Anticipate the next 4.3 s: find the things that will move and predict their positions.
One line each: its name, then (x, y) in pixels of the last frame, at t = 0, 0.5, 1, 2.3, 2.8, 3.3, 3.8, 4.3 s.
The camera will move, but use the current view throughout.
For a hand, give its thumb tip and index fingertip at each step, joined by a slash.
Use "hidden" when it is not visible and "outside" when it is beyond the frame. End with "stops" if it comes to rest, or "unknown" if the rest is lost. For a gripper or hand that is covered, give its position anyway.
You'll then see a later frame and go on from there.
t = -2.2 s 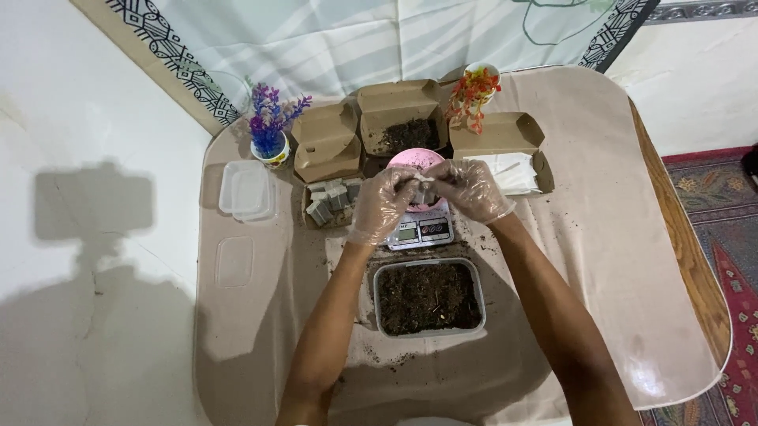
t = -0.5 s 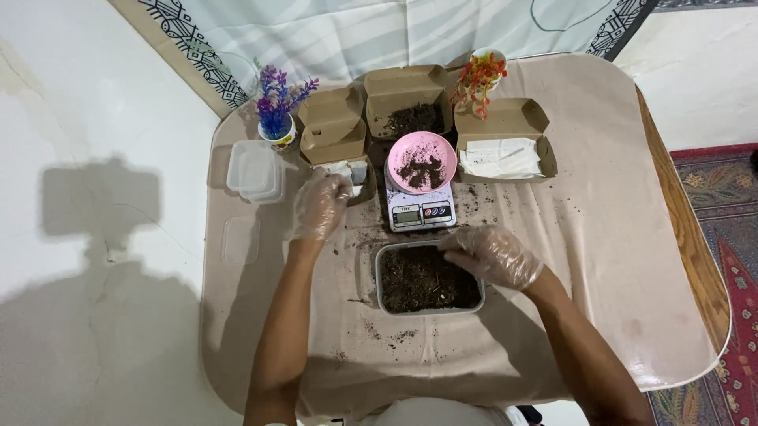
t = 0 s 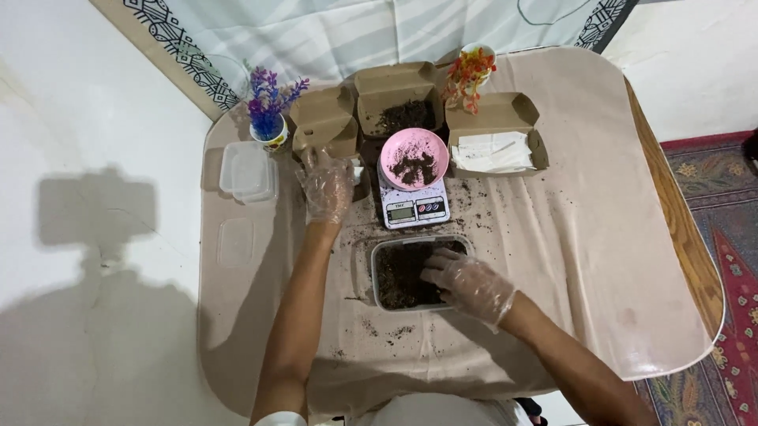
pink plastic bowl: (415, 160) (415, 160) (414, 159) (415, 226) (417, 226) (411, 229) (429, 218) (420, 218)
clear plastic tub of soil: (423, 273) (423, 273) (423, 273) (420, 257) stops
left hand: (345, 171)/(342, 170) (384, 179)/(380, 175) (403, 158)/(387, 154) (387, 222)/(387, 215) (392, 233)/(388, 223) (385, 223)/(387, 218) (401, 218)/(400, 216) (390, 215)/(390, 212)
right hand: (443, 297)/(424, 276) (428, 272)/(421, 268) (425, 294)/(417, 279) (438, 263)/(434, 257) (410, 249)/(392, 241) (406, 274)/(404, 247) (395, 254)/(400, 217) (395, 268)/(398, 249)

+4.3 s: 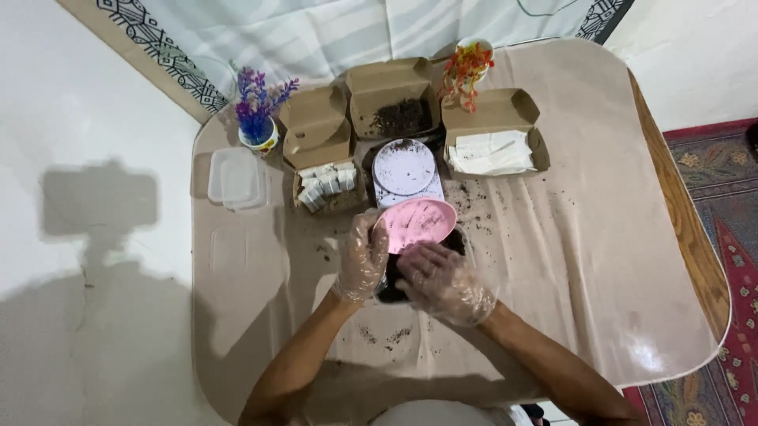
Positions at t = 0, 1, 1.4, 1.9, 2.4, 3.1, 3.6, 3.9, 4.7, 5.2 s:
pink plastic bowl: (416, 225) (403, 165) stops
left hand: (384, 223)/(384, 219) (382, 143)/(384, 139) (385, 149)/(380, 140) (425, 263)/(416, 229) (407, 260)/(421, 233) (426, 308)/(422, 221) stops
right hand: (391, 279)/(393, 260) (450, 286)/(432, 260) (438, 261)/(426, 259) (436, 264)/(426, 251) (438, 257)/(425, 259) (401, 286)/(403, 272) (395, 281)/(395, 272) (395, 281)/(393, 276) (415, 275)/(414, 274) (409, 273)/(409, 271)

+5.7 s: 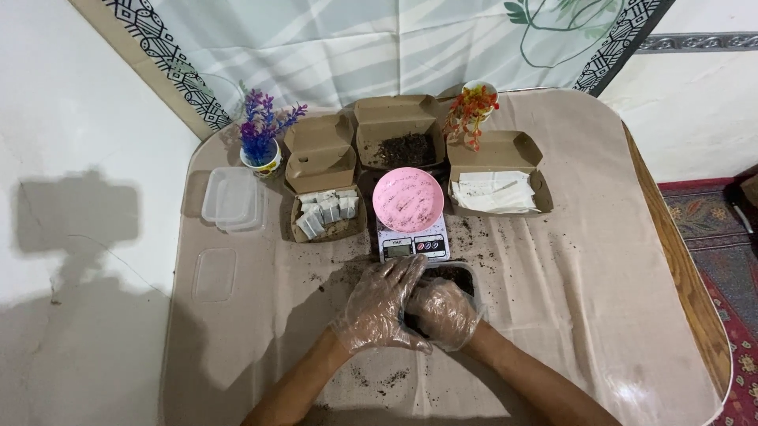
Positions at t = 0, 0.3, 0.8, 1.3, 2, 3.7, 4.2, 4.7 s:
right hand: (431, 315)/(427, 318) (410, 307)/(406, 308) (439, 317)/(431, 318) (418, 292)/(415, 277) (431, 291)/(429, 293) (432, 295)/(431, 295) (432, 298)/(420, 282) (433, 305)/(417, 284)

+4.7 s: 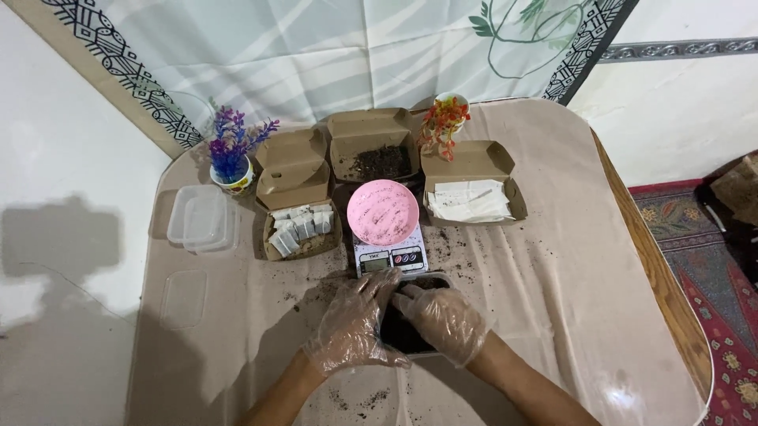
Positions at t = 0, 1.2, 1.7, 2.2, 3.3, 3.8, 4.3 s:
left hand: (408, 369)/(398, 273) (405, 368)/(396, 273) (399, 331)/(396, 274) (408, 366)/(396, 272) (410, 365)/(396, 273) (394, 342)/(397, 276) (404, 363)/(397, 275)
right hand: (414, 319)/(396, 298) (396, 326)/(396, 323) (411, 335)/(396, 311) (403, 314)/(399, 313) (412, 321)/(402, 315) (431, 313)/(414, 307) (426, 327)/(404, 308)

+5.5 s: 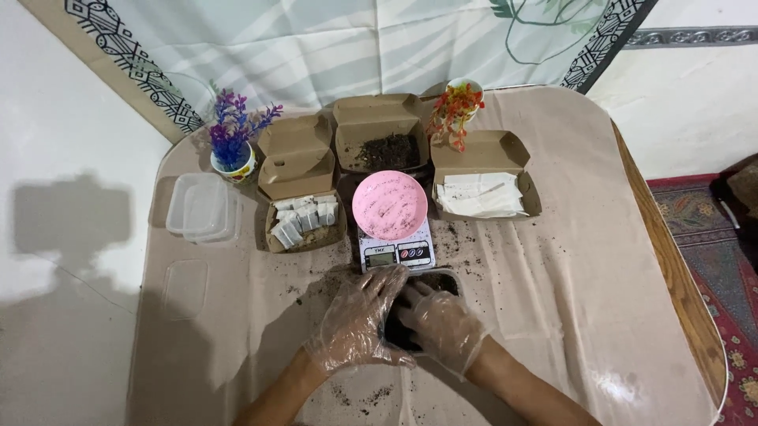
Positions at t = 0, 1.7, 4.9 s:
left hand: (413, 364)/(403, 270) (410, 366)/(402, 269) (380, 295)/(402, 270)
right hand: (415, 325)/(397, 315) outside/(342, 417) (393, 364)/(383, 348)

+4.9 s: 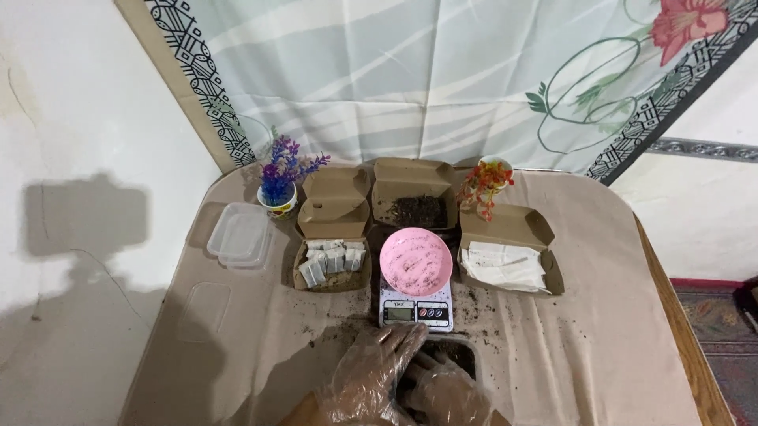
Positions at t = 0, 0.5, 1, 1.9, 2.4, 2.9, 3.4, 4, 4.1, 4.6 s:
left hand: (396, 353)/(423, 330) (390, 336)/(418, 330) outside/(424, 333) outside/(425, 335) (417, 401)/(417, 305) (379, 264)/(390, 257) (397, 273)/(401, 272) (399, 264)/(400, 263) (401, 250)/(402, 249) (418, 240)/(415, 239)
right hand: outside/(392, 411) (398, 414)/(394, 401) (419, 392)/(410, 378) (434, 249)/(417, 243) (423, 245)/(420, 236) (448, 399)/(435, 378) (448, 344)/(449, 349) (422, 269)/(417, 258) (423, 256)/(416, 245) (418, 242)/(418, 230)

